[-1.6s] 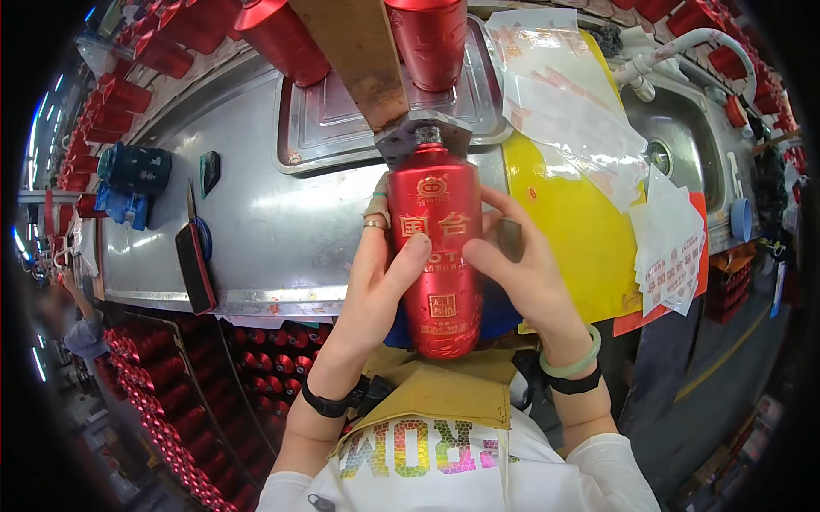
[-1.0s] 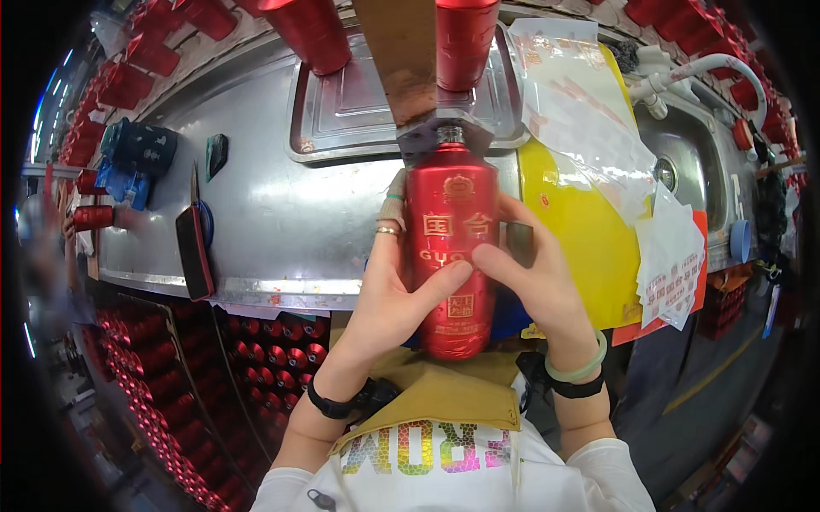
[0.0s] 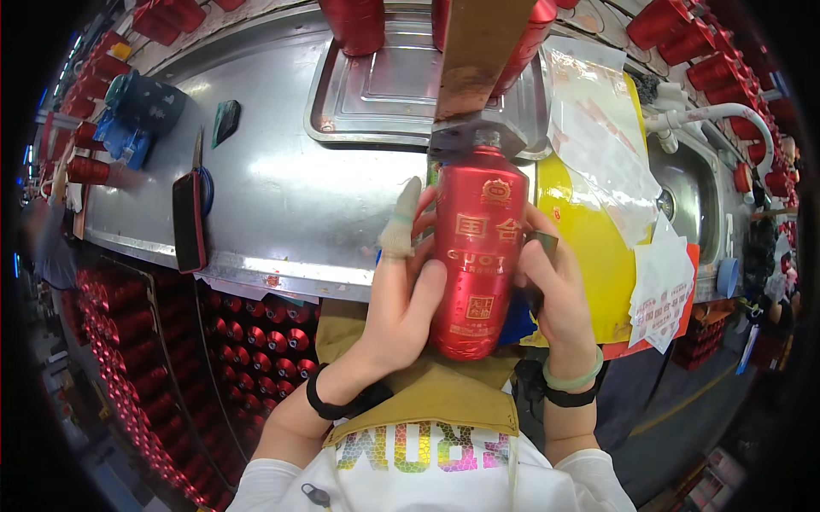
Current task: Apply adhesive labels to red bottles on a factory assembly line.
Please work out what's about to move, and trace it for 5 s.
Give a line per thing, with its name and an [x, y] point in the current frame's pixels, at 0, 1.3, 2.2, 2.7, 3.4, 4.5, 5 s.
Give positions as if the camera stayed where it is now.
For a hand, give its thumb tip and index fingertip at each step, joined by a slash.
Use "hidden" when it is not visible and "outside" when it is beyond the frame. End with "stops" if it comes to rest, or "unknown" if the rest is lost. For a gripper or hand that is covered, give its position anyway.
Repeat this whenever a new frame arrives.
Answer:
dark flat scraper card: [542, 253] [563, 239] [500, 274] [524, 255] [546, 243] [529, 129] [467, 238]
left hand: [454, 270]/[425, 192] [478, 203]/[467, 146] [398, 342]/[408, 205] [496, 359]/[469, 257] [499, 330]/[490, 236] [478, 326]/[439, 226] [466, 330]/[418, 247]
right hand: [518, 244]/[510, 200] [572, 227]/[581, 186] [492, 297]/[495, 268] [538, 238]/[546, 212] [555, 233]/[559, 210] [543, 166]/[524, 121] [502, 244]/[480, 233]

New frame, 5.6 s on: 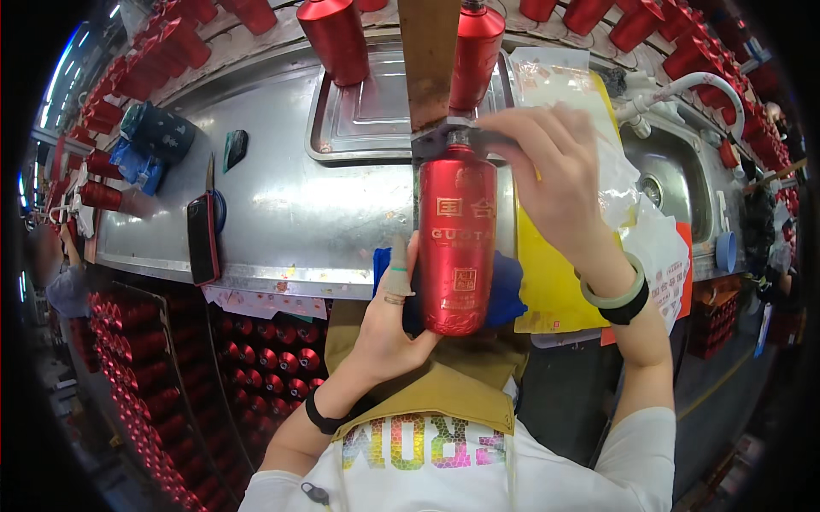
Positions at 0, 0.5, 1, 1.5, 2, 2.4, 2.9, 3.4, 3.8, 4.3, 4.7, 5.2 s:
dark flat scraper card: [487, 138] [554, 214] [572, 219] [561, 224] [503, 225] [550, 188] [549, 199] [536, 186] [445, 146] [435, 254] [452, 276] [527, 215]
left hand: [448, 322]/[414, 236] [485, 319]/[449, 235] [478, 288]/[449, 253] [472, 282]/[448, 239] [475, 287]/[431, 237] [474, 286]/[478, 215] [481, 276]/[474, 242] [487, 278]/[442, 237] [473, 335]/[423, 224] [457, 316]/[423, 239] [447, 320]/[416, 236] [471, 339]/[428, 224]
right hand: [491, 169]/[481, 148] [563, 215]/[578, 178] [590, 213]/[599, 187] [577, 219]/[582, 192] [518, 213]/[514, 188] [560, 173]/[568, 144] [562, 187]/[570, 159] [545, 179]/[548, 150] [491, 178]/[469, 154] [464, 251]/[444, 233] [482, 267]/[469, 257] [531, 209]/[538, 188]

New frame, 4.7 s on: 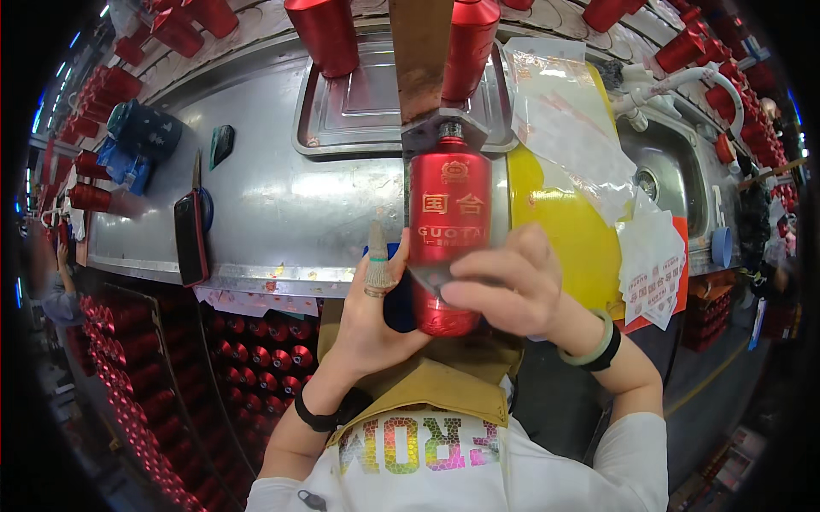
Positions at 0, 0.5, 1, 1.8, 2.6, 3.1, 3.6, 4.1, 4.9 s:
red bottle with gold lettering: [450, 233] [450, 233] [451, 234] [452, 233] [237, 392] [311, 507] [363, 466] hidden hidden
dark flat scraper card: [442, 276] [520, 210] [520, 217] [519, 291] [435, 267] [400, 257] [398, 228] [385, 274] [538, 312]
left hand: [439, 319]/[404, 234] [464, 340]/[416, 222] [470, 342]/[422, 229] [423, 261]/[393, 211] [171, 357]/[176, 341] [309, 509]/[308, 509] [366, 470]/[362, 468] [332, 478]/[331, 477] [352, 22]/outside
right hand: [474, 266]/[460, 257] [524, 204]/[531, 181] [522, 209]/[530, 189] [472, 319]/[512, 234] [490, 203]/[494, 164] [356, 224]/[370, 243] [359, 194]/[383, 216] [354, 223]/[374, 255] [513, 277]/[498, 268]

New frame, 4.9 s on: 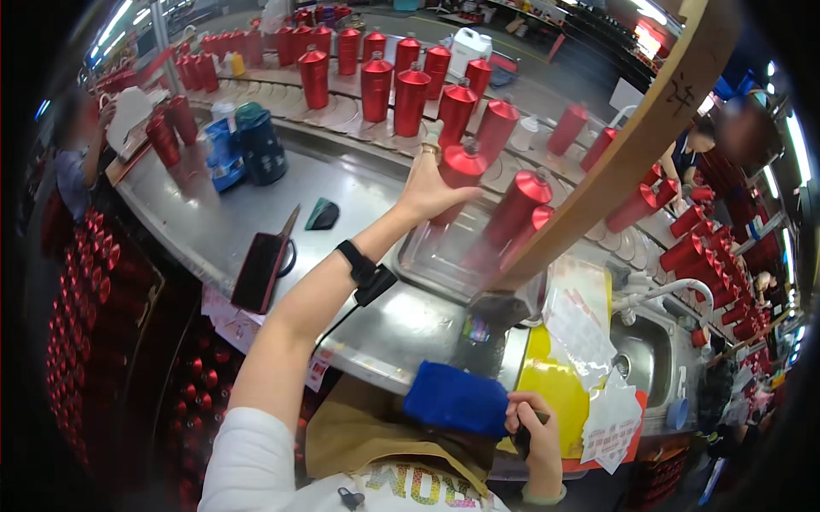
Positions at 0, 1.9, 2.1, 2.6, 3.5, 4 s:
red bottle: [457, 179] [479, 362] [477, 363] [476, 361] [477, 365] [482, 366]
dark flat scraper card: [527, 433] hidden hidden hidden [557, 405] [520, 422]
small square gold label: hidden hidden hidden hidden [528, 395] [492, 404]
left hand: [476, 192]/[447, 134] [490, 399]/[480, 332] [485, 395]/[480, 334] [486, 420]/[471, 331] [470, 421]/[470, 352] [470, 426]/[470, 354]
right hand: [517, 406]/[506, 399] [557, 347]/[556, 332] [552, 336]/[548, 317] [607, 342]/[612, 341] [535, 394]/[537, 392] [492, 412]/[505, 391]

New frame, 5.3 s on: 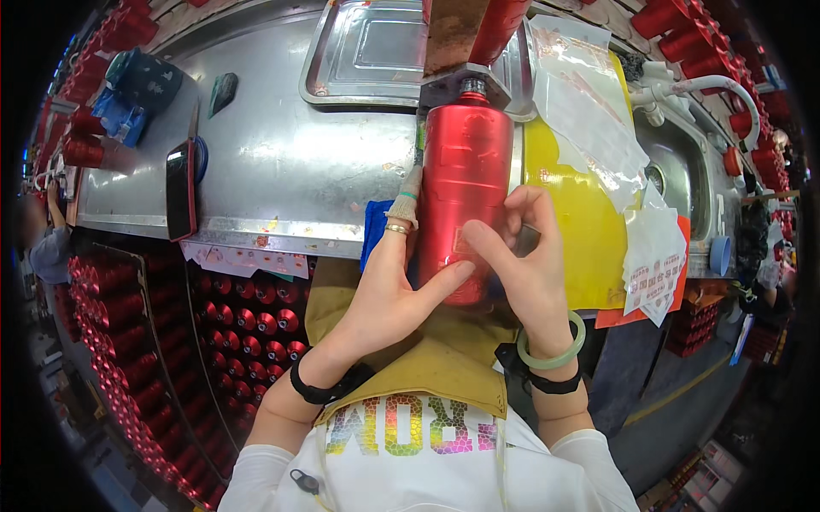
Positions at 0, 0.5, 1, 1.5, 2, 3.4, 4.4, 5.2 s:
left hand: [468, 269]/[421, 172] [468, 263]/[421, 173] [462, 245]/[422, 173] [462, 239]/[424, 169] [463, 238]/[423, 170] [473, 259]/[420, 166] [459, 258]/[421, 168] [443, 240]/[420, 163]
right hand: [466, 230]/[500, 205] [472, 229]/[502, 207] [493, 215]/[501, 213] [492, 211]/[501, 212] [492, 210]/[501, 210] [469, 228]/[503, 207] [459, 236]/[502, 208] [465, 232]/[498, 212]

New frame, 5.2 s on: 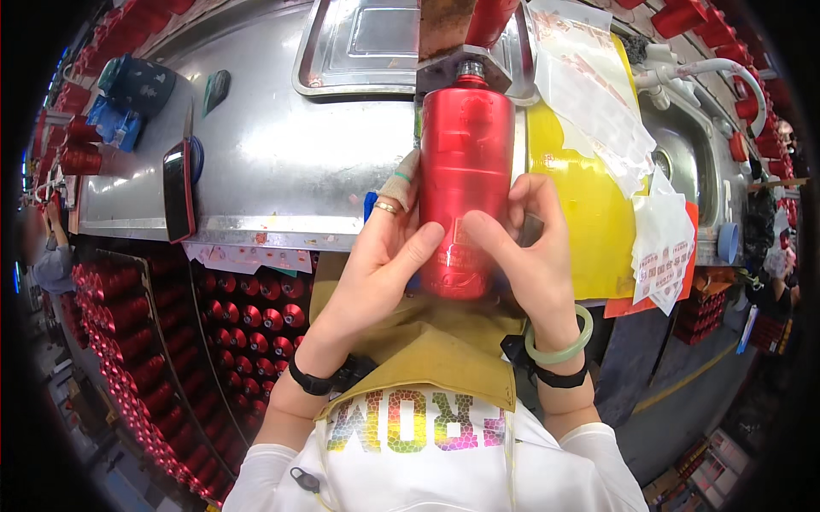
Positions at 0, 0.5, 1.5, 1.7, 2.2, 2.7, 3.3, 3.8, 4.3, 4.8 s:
dark flat scraper card: [530, 229] [535, 242] [537, 242] [532, 237] [548, 186] [571, 193] [542, 164] [493, 228] [454, 314] [564, 100]
right hand: [468, 222]/[502, 200] [477, 247]/[507, 209] [477, 246]/[506, 209] [477, 235]/[505, 210] [554, 199]/[554, 169] [574, 186]/[580, 160] [555, 167]/[541, 132] [493, 291]/[474, 268] [491, 294]/[482, 286] [538, 102]/[561, 102]

